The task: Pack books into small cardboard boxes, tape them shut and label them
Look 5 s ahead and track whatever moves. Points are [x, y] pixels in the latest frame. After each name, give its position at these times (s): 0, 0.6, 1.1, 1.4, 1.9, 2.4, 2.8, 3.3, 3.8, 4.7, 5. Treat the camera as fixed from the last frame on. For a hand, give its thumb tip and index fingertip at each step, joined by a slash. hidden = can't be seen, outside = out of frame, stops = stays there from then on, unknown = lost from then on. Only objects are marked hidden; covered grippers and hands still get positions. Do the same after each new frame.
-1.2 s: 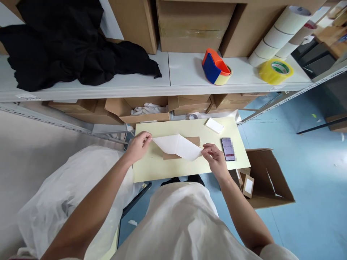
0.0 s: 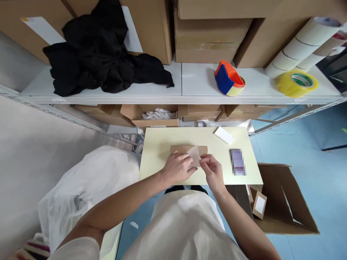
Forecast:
small brown cardboard box: [189, 155] [189, 155] [189, 155] [189, 155] [189, 155] [189, 155] [189, 155] [188, 156] [194, 156] [329, 233] [339, 223]
white adhesive label: [194, 156] [201, 162] [195, 169] [191, 157] [189, 155] [189, 155] [188, 155] [188, 155] [195, 156] [334, 234] [344, 222]
left hand: [197, 169]/[191, 167] [188, 164]/[186, 168] [181, 168]/[180, 172] [179, 157]/[178, 160] [178, 156]/[177, 158] [176, 155]/[174, 154] [186, 165]/[188, 150] [178, 159]/[176, 146] [179, 157]/[176, 149] [310, 210]/[296, 192] [315, 204]/[300, 186]
right hand: [201, 160]/[200, 165] [211, 160]/[213, 153] [206, 163]/[206, 167] [202, 155]/[201, 158] [201, 155]/[202, 148] [202, 155]/[201, 151] [183, 163]/[189, 149] [198, 164]/[206, 151] [216, 162]/[213, 159] outside/[329, 254] [333, 245]/[336, 243]

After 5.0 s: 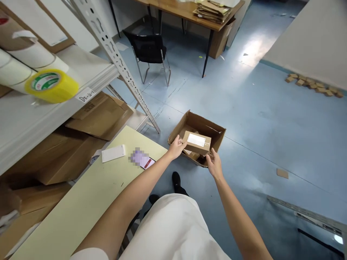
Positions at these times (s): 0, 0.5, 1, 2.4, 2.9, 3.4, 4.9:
small brown cardboard box: [196, 142] [185, 137] stops
white adhesive label: [196, 140] [161, 149] hidden hidden hidden hidden hidden
left hand: [185, 143]/[178, 135] [118, 208]/[118, 199] outside unknown
right hand: [207, 155]/[211, 147] [148, 182]/[148, 177] outside unknown

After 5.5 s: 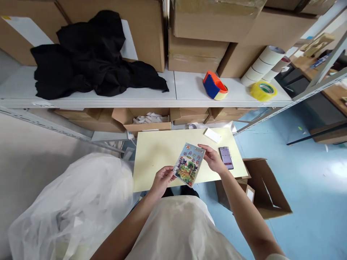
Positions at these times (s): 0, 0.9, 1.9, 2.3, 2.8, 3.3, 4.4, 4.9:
light blue picture book with pink back: [189, 164] [197, 154] [201, 159] [198, 159] [198, 159] [197, 155] [150, 144] [146, 141]
left hand: [175, 172]/[174, 169] [187, 169]/[188, 168] [189, 175]/[189, 170] [192, 177]/[192, 174] [186, 173]/[185, 169] [184, 167]/[182, 160] [143, 153]/[144, 147] [139, 149]/[142, 144]
right hand: [202, 154]/[199, 146] [207, 142]/[204, 140] [214, 143]/[208, 140] [207, 146]/[204, 147] [205, 145]/[201, 141] [209, 155]/[205, 152] [157, 146]/[157, 143] [153, 145]/[150, 143]

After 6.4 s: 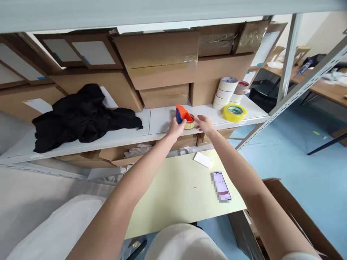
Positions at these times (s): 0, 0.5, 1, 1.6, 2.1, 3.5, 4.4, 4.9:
orange and blue tape dispenser: [185, 118] [187, 124] [197, 183] [198, 177] stops
right hand: [193, 118]/[196, 117] [196, 135]/[199, 129] [203, 190]/[204, 183] [205, 185]/[206, 178] [206, 188]/[209, 180] outside outside outside

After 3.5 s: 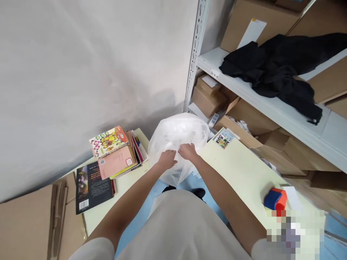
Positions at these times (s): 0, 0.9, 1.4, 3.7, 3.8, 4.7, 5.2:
white foam wrapping sheet: hidden [200, 136] [210, 126] [201, 172] [200, 173] [191, 185] [191, 185]
white foam wrapping sheet: hidden hidden hidden hidden hidden [177, 138] [206, 126]
left hand: [176, 161]/[178, 155] [189, 142]/[188, 132] [181, 125]/[183, 125] [188, 172]/[188, 169] [178, 160]/[178, 157] [174, 130]/[175, 127] [189, 126]/[189, 123]
right hand: [179, 149]/[181, 152] [206, 135]/[204, 137] [233, 134]/[261, 113] [213, 186]/[208, 181] unknown

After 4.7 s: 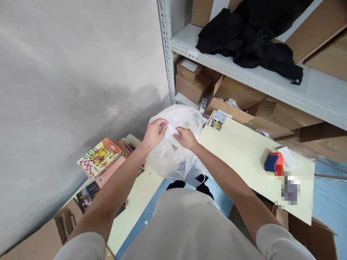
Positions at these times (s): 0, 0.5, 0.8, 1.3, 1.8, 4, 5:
light blue picture book with pink back: [217, 121] [217, 121] [217, 121] [217, 121] [217, 121] [223, 120] [247, 162]
white foam wrapping sheet: [171, 134] [197, 113] [209, 120] [276, 140] [244, 153] [228, 152] [228, 152]
left hand: [166, 126]/[166, 123] [180, 118]/[179, 115] [174, 107]/[176, 110] [253, 142]/[255, 128] [226, 132]/[226, 133] [214, 124]/[214, 122] [240, 168]/[239, 160]
right hand: [173, 135]/[174, 131] [219, 117]/[214, 116] [234, 133]/[233, 125] [315, 135]/[295, 135] unknown

